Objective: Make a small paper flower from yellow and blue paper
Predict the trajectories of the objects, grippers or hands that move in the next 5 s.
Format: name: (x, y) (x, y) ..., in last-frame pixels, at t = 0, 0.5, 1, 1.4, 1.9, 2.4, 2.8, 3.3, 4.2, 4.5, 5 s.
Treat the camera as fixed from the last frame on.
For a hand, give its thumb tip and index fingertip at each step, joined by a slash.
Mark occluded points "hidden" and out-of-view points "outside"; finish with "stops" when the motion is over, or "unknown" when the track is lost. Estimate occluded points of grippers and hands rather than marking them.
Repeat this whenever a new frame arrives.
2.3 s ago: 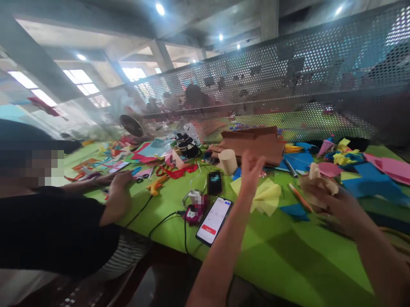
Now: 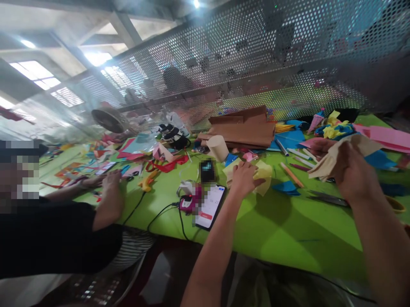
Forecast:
beige tissue piece: (341, 155) (309, 164) (285, 170) (293, 169) (307, 161) (300, 165) (294, 169) (295, 166) (289, 173) (288, 175) (288, 182)
yellow paper cone: (265, 172) hidden hidden hidden (266, 172) (277, 169) (275, 171) (274, 171) (274, 171) (273, 171) (276, 178)
left hand: (264, 178)/(257, 169) (295, 179)/(287, 161) (276, 167)/(273, 167) (277, 170)/(274, 169) (265, 178)/(263, 171) (281, 178)/(282, 166) (287, 183)/(288, 170) (284, 181)/(282, 172) (285, 180)/(282, 171) (284, 182)/(279, 173) (279, 189)/(276, 182)

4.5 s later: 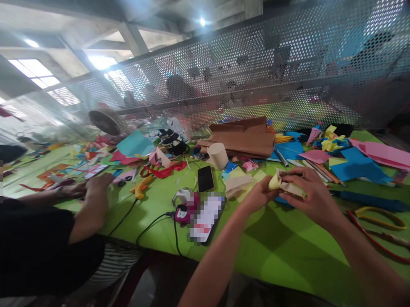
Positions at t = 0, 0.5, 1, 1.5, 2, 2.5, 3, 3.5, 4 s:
beige tissue piece: (290, 187) (290, 194) (290, 198) (291, 190) hidden hidden hidden hidden hidden
yellow paper cone: (275, 182) (278, 189) (276, 192) (279, 192) (273, 186) (277, 187) (275, 186) (276, 184) (241, 164)
left hand: (286, 194)/(280, 184) (280, 201)/(277, 193) (282, 204)/(280, 195) (287, 206)/(282, 195) (287, 200)/(283, 188) (287, 203)/(282, 193) (289, 199)/(284, 189) (288, 201)/(285, 185) (256, 167)/(252, 169)
right hand: (283, 191)/(281, 180) (282, 197)/(282, 194) (281, 201)/(278, 196) (285, 189)/(283, 190) (284, 193)/(279, 184) (278, 199)/(278, 195) (282, 193)/(279, 185) (278, 197)/(275, 190) (279, 178)/(274, 172)

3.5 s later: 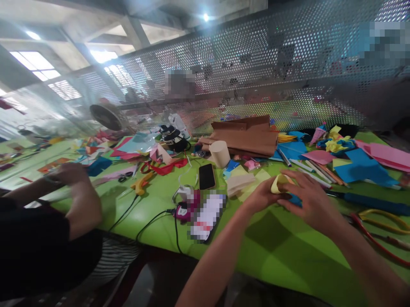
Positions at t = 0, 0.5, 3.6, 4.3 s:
beige tissue piece: (240, 182) hidden (278, 179) (275, 182)
yellow paper cone: (279, 184) (244, 163) (271, 184) (271, 183)
left hand: (292, 201)/(289, 185) (259, 166)/(255, 167) (287, 197)/(283, 187) (289, 196)/(285, 184)
right hand: (281, 197)/(278, 190) (283, 178)/(278, 171) (277, 189)/(274, 184) (281, 183)/(276, 173)

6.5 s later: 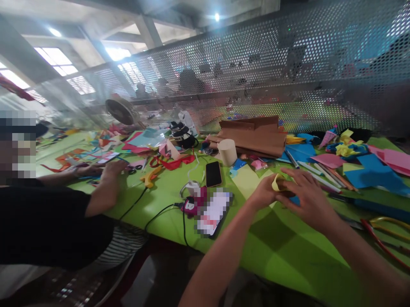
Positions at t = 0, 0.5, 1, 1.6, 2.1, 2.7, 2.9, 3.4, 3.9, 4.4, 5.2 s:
yellow paper cone: (276, 183) (276, 184) (276, 182) (277, 181) (281, 178) (281, 182) (279, 181) (246, 159) (269, 165) (278, 176) (283, 190)
left hand: (297, 199)/(288, 185) (294, 197)/(285, 186) (294, 200)/(285, 184) (294, 197)/(286, 181) (295, 191)/(289, 181) (294, 198)/(291, 189) (293, 195)/(290, 187) (260, 162)/(257, 166) (270, 168)/(275, 170) (288, 188)/(286, 178) (299, 206)/(289, 197)
right hand: (279, 195)/(277, 185) (279, 197)/(276, 191) (281, 193)/(279, 188) (283, 192)/(278, 180) (289, 184)/(287, 178) (284, 191)/(281, 185) (284, 190)/(281, 184) (301, 178)/(299, 171) (303, 175)/(300, 169) (293, 183)/(288, 174) (291, 188)/(288, 190)

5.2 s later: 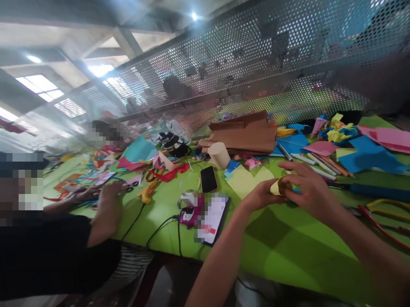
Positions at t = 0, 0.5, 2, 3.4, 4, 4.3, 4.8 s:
left hand: (293, 202)/(284, 193) (292, 199)/(287, 193) (292, 200)/(280, 193) (291, 198)/(282, 192) (289, 191)/(282, 186) (290, 197)/(282, 189) (288, 196)/(281, 190)
right hand: (283, 186)/(280, 187) (290, 180)/(281, 178) (285, 187)/(281, 189) (284, 181)/(281, 184) (291, 180)/(281, 175) (285, 189)/(277, 184) (283, 190)/(275, 189)

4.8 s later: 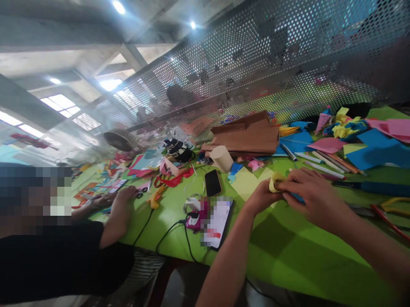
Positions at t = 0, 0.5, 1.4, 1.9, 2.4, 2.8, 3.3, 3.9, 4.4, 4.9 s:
yellow paper cone: (275, 183) (274, 182) (274, 181) (273, 180) (274, 178) (258, 170) (270, 174) (270, 174) (276, 176) (283, 185)
blue paper cone: (297, 198) (297, 198) (297, 198) (297, 198) (297, 198) (297, 198) (289, 177) (281, 171) (287, 174) (292, 174)
left hand: (293, 197)/(285, 190) (292, 194)/(288, 188) (289, 194)/(285, 184) (288, 193)/(285, 185) (288, 190)/(284, 182) (273, 174)/(268, 175) (286, 182)/(286, 175) (289, 183)/(282, 179) (292, 189)/(285, 179) (300, 201)/(294, 187)
right hand: (286, 191)/(278, 190) (286, 190)/(276, 183) (285, 190)/(279, 183) (284, 189)/(275, 182) (286, 186)/(278, 180) (299, 192)/(292, 188) (293, 173)/(297, 171) (284, 180)/(285, 170) (285, 182)/(287, 177) (294, 179)/(295, 173)

